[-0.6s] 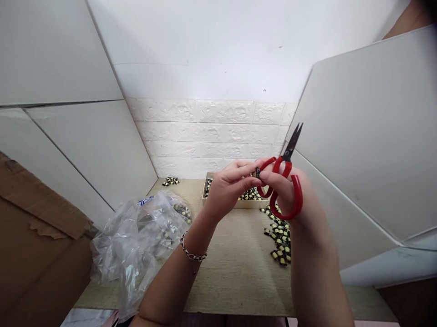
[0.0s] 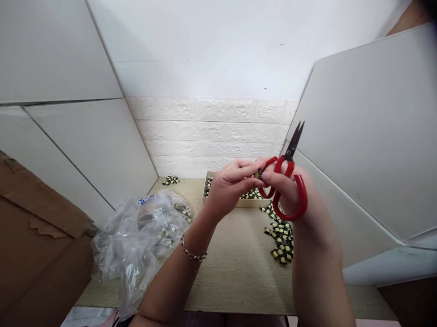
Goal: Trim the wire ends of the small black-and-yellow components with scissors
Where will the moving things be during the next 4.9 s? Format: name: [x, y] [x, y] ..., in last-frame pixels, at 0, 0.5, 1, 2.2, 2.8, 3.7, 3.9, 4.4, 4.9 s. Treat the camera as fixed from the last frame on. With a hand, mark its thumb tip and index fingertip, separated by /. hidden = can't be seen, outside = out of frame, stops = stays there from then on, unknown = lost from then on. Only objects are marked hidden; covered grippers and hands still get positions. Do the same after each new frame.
small black-and-yellow component: [260, 173] [261, 174] [261, 173] [258, 176] [252, 178] [257, 173] [257, 172] [257, 172] [255, 168]
left hand: [263, 182]/[267, 160] [264, 185]/[267, 162] [265, 183]/[267, 162] [261, 185]/[263, 164] [245, 172]/[262, 175] [259, 176]/[266, 165] [262, 178]/[264, 164] [260, 180]/[260, 164] [258, 176]/[259, 164]
right hand: [262, 172]/[270, 188] [262, 174]/[271, 187] [264, 171]/[272, 187] [259, 170]/[265, 184] [266, 171]/[268, 189] [260, 172]/[268, 188] [260, 172]/[266, 186] [259, 174]/[265, 184] [261, 172]/[263, 180]

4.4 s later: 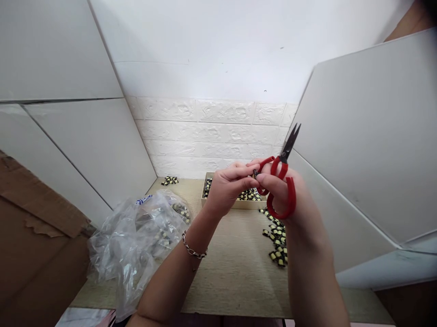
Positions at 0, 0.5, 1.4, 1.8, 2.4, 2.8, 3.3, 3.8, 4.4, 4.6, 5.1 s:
red-handled scissors: [280, 166] [280, 164] [293, 164] [288, 166] [315, 159] [275, 170] [272, 174] [274, 172] [254, 168] stops
small black-and-yellow component: hidden hidden hidden hidden [246, 171] [246, 166] [245, 167] [250, 166] [238, 165] [236, 167] [234, 165]
left hand: [259, 182]/[259, 166] [257, 177]/[258, 166] [272, 235]/[270, 236] [268, 232]/[266, 235] [247, 170]/[257, 175] [243, 163]/[250, 165] [241, 161]/[251, 167] [244, 177]/[241, 148] [236, 170]/[238, 157] [237, 171]/[238, 159] [238, 170]/[241, 164]
right hand: [258, 176]/[264, 186] [260, 174]/[261, 182] [275, 170]/[275, 179] [270, 172]/[269, 180] [288, 159]/[286, 170] [252, 177]/[249, 164] [251, 173]/[247, 163] [254, 173]/[253, 165] [244, 162]/[237, 168] [241, 163]/[234, 172] [238, 166]/[238, 172]

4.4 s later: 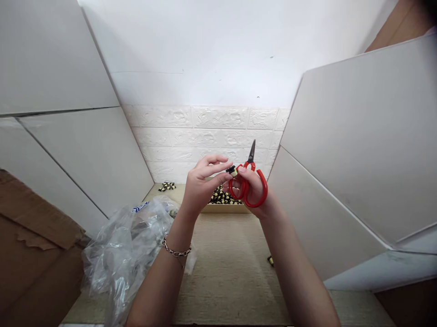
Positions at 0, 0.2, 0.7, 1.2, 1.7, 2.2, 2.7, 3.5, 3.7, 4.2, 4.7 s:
red-handled scissors: [249, 174] [247, 172] [249, 172] [285, 172] [273, 176] [276, 172] [273, 173] [269, 171] [269, 171] [270, 172] [295, 181]
small black-and-yellow component: [233, 171] [231, 172] [229, 171] [236, 178] [244, 184] [242, 178] [249, 181] [249, 182] [249, 181] [250, 182] [232, 175]
left hand: [231, 176]/[232, 163] [232, 176]/[233, 165] [232, 176]/[236, 170] [229, 174]/[244, 179] [235, 177]/[250, 188] [237, 174]/[251, 176] [246, 182]/[254, 175] [249, 187]/[254, 176] [248, 187]/[253, 175] [250, 187]/[255, 176] [226, 171]/[241, 173]
right hand: [238, 168]/[232, 174] [235, 169]/[229, 178] [233, 171]/[233, 177] [264, 166]/[257, 176] [252, 173]/[250, 186] [257, 170]/[256, 181] [251, 177]/[253, 189] [251, 177]/[255, 190] [250, 177]/[256, 190] [251, 178]/[259, 191] [267, 191]/[275, 208]

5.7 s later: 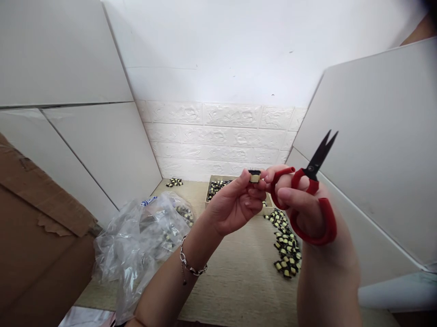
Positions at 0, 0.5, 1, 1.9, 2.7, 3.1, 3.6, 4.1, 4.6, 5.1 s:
red-handled scissors: [306, 183] [296, 177] [290, 180] [284, 182] [282, 183] [279, 183] [285, 189] [297, 187] [281, 201] [283, 203]
small black-and-yellow component: [254, 176] [253, 174] [258, 176] [254, 175] [253, 176] [249, 174] [246, 171] [249, 172] [249, 172] [252, 177]
left hand: [247, 170]/[263, 178] [248, 169]/[262, 178] [253, 173]/[261, 176] [255, 183]/[262, 168] [252, 183]/[262, 170] [248, 182]/[260, 171] [247, 176]/[248, 164] [250, 178]/[252, 165] [247, 177]/[250, 165] [249, 181]/[258, 171]
right hand: [276, 190]/[289, 207] [267, 177]/[262, 168] [261, 183]/[258, 164] [287, 187]/[278, 188] [286, 186]/[277, 189] [285, 187]/[275, 185] [269, 190]/[274, 194] [273, 188]/[289, 200] [266, 210]/[295, 218] [268, 215]/[299, 222]

